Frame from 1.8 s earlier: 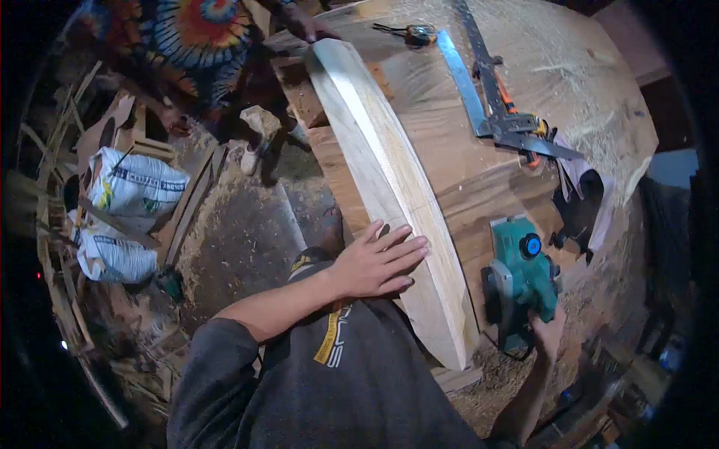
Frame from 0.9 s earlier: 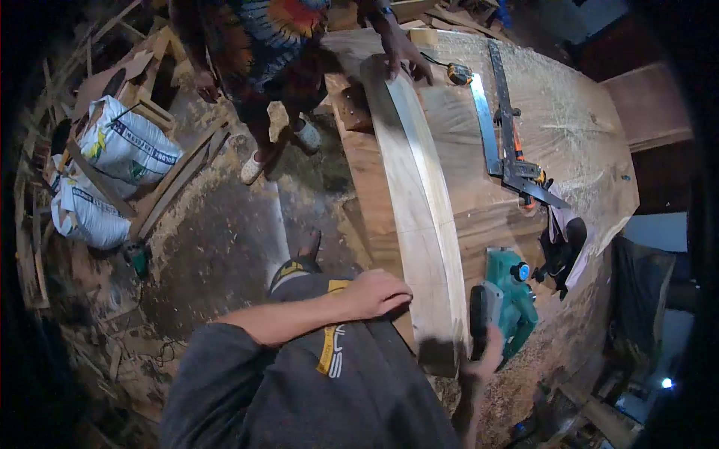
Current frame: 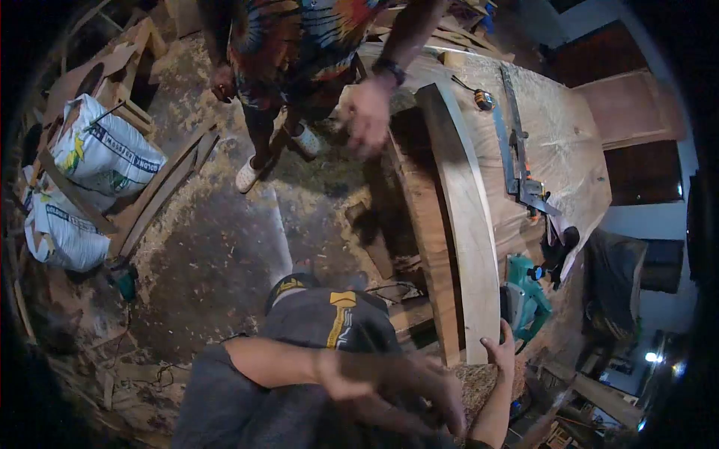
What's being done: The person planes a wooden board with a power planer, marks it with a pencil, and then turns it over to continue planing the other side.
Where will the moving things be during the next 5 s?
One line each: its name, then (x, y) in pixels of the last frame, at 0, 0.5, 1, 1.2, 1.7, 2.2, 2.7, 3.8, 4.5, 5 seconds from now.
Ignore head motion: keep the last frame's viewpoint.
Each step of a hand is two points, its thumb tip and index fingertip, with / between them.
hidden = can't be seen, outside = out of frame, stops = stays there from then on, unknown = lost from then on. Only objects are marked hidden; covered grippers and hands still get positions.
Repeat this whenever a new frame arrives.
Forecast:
pale wooden board: (470, 219) (477, 231) (483, 232) (485, 227) (467, 212) (472, 219) (471, 213) (474, 227) (471, 221) (468, 232)
left hand: (424, 438)/(453, 427) (443, 335)/(436, 329) (488, 162)/(478, 175) (460, 72)/(453, 86) (471, 93)/(439, 98) (451, 99)/(439, 103) (447, 101)/(447, 101) (469, 95)/(457, 102) (448, 98)/(444, 101) (457, 104)/(447, 102)
right hand: (484, 342)/(501, 320) (484, 335)/(504, 306) (477, 339)/(507, 321) (481, 340)/(510, 322) (498, 350)/(494, 357) (491, 362)/(489, 364) (485, 366)/(483, 367) (493, 368)/(485, 364) (487, 370)/(481, 370) (480, 372)/(475, 370)

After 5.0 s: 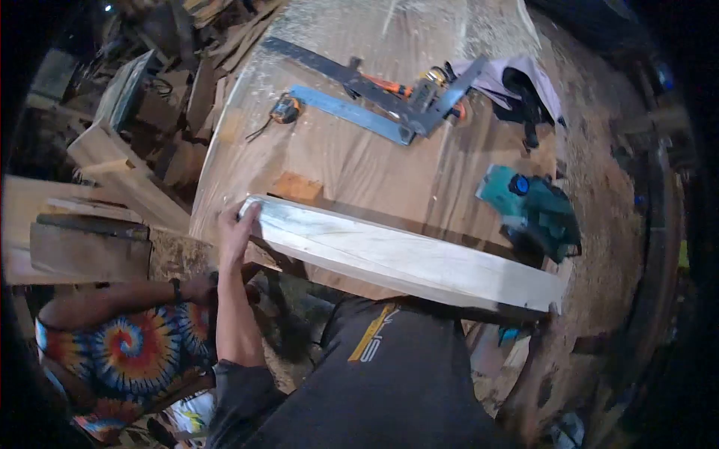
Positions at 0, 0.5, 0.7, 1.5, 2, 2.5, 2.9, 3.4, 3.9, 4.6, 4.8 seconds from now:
pale wooden board: (402, 258) (402, 262) (391, 260) (385, 250) (393, 246) (371, 243) (372, 242) (373, 242) (402, 252) (390, 246) (390, 246)
yellow pencil: hidden hidden hidden hidden hidden hidden hidden (201, 210) (201, 210) (201, 210) (428, 135)
left hand: (255, 207)/(255, 204) (244, 209)/(248, 207) (238, 206)/(247, 207) (232, 199)/(246, 195) (240, 201)/(248, 198) (233, 202)/(238, 195) (221, 201)/(231, 199) (238, 214)/(213, 214) (349, 244)/(303, 236) (422, 348)/(415, 344) (406, 355)/(400, 351)
right hand: (552, 310)/(549, 305) (549, 304)/(552, 296) (547, 304)/(548, 298) (547, 308)/(547, 300) (554, 303)/(555, 294) (533, 313)/(538, 298) (530, 311)/(538, 288) (523, 312)/(525, 271) (520, 312)/(514, 268) (462, 146)/(460, 134) (434, 134)/(433, 122)

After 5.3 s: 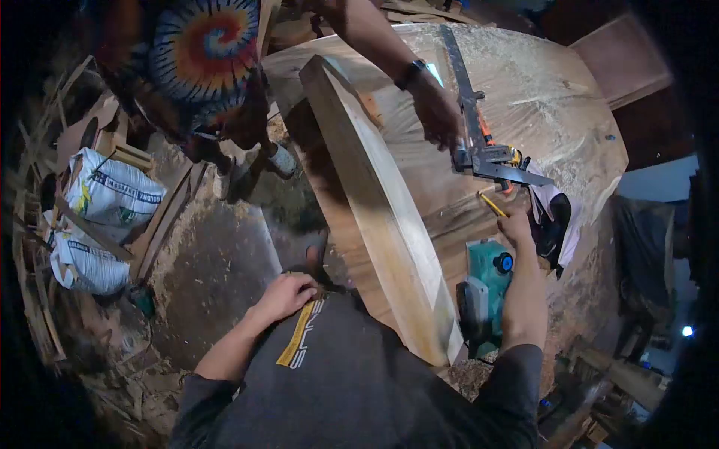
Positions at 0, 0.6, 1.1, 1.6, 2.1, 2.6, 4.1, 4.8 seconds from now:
pale wooden board: (382, 208) (379, 198) (380, 208) (346, 179) (223, 30) stops
green power planer: (486, 297) (491, 300) (498, 351) (442, 354) (342, 181) (300, 52) (322, 105) (289, 65)
left hand: (313, 292)/(313, 287) (397, 276)/(410, 238) (392, 209)/(390, 186) (384, 199)/(388, 174) (375, 147)/(367, 129) (295, 91)/(298, 81) stops
right hand: (499, 219)/(503, 214) (527, 296)/(523, 295) (516, 360)/(524, 344) (459, 404)/(478, 381) (380, 236)/(395, 202) (323, 57)/(333, 50) (385, 125)/(393, 146) (353, 62)/(353, 92)

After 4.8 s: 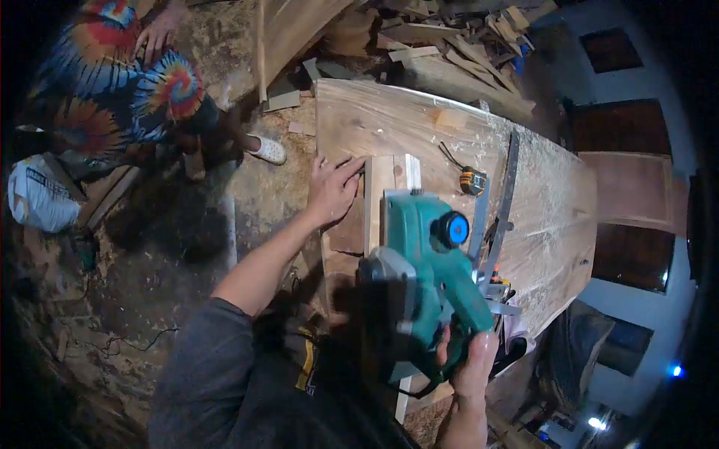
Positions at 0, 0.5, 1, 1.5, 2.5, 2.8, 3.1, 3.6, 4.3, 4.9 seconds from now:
green power planer: (425, 286) (430, 260) (418, 312) (420, 274) (419, 374) (417, 366) (419, 214) (417, 318) (427, 263) (421, 200)
left hand: (355, 178)/(364, 159) (354, 178)/(362, 161) (354, 178)/(364, 158) (353, 176)/(362, 160) (440, 350)/(434, 317) (436, 330)/(452, 303) (345, 171)/(354, 161) (351, 179)/(367, 157) (349, 181)/(360, 162) (352, 180)/(360, 160)
right hand: (485, 330)/(452, 314) (494, 256)/(459, 274) (451, 360)/(444, 343) (472, 290)/(454, 281) (418, 410)/(427, 383) (419, 408)/(430, 380) (446, 214)/(447, 197) (456, 367)/(447, 346) (483, 268)/(449, 283) (477, 167)/(453, 189)

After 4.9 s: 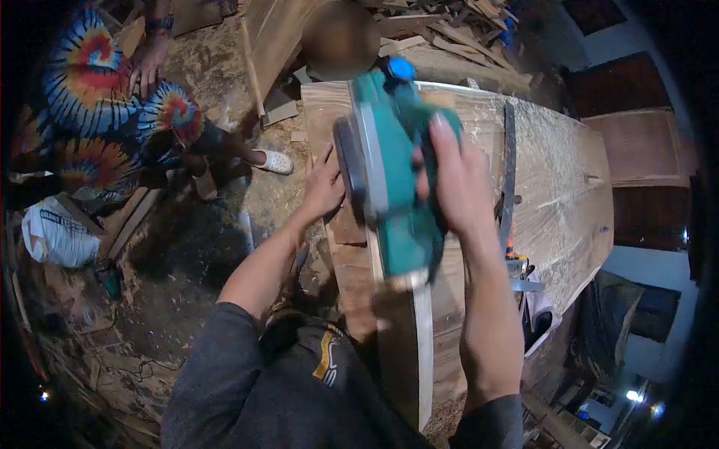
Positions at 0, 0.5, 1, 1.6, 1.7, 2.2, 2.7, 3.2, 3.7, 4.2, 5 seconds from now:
green power planer: (393, 174) (426, 328) (391, 151) (404, 295) (423, 314) (426, 366) (403, 165) (425, 317) (395, 190) (417, 294) (421, 279)
left hand: (346, 174)/(351, 154) (349, 337)/(349, 327) (354, 342)/(360, 329) (350, 300)/(345, 286) (408, 316)/(405, 295) (443, 320)/(441, 296) (356, 282)/(337, 266) (368, 291)/(333, 251) (369, 282)/(334, 249) (367, 281)/(340, 254) (360, 285)/(327, 255)
right hand: (440, 132)/(426, 159) (458, 381)/(449, 366) (438, 110)/(429, 127) (369, 256)/(373, 228) (350, 286)/(355, 256) (444, 390)/(453, 371) (427, 115)/(425, 135) (457, 369)/(447, 353) (453, 143)/(432, 165) (463, 318)/(450, 318) (464, 323)/(455, 301)

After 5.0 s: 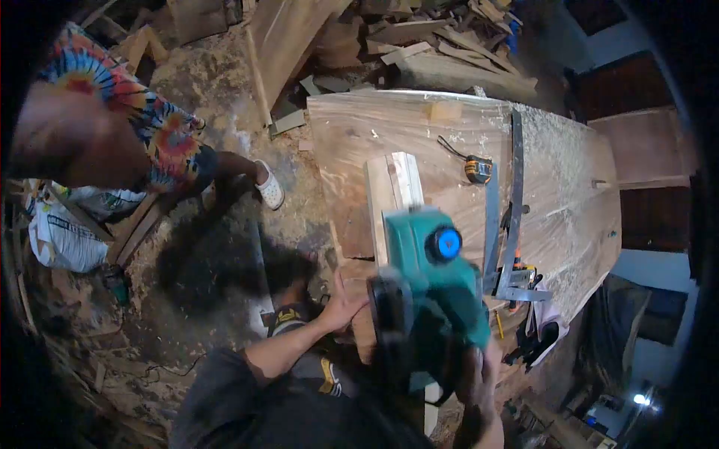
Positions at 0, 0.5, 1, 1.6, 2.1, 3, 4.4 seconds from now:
green power planer: (427, 297) (426, 257) (432, 363) (430, 254) (431, 385) (426, 324) (430, 390)
right hand: (469, 342)/(461, 319) (465, 228)/(445, 237) (458, 420)/(457, 396) (445, 222)/(441, 215) (431, 438)/(441, 419) (463, 361)/(452, 341) (449, 444)/(447, 422)

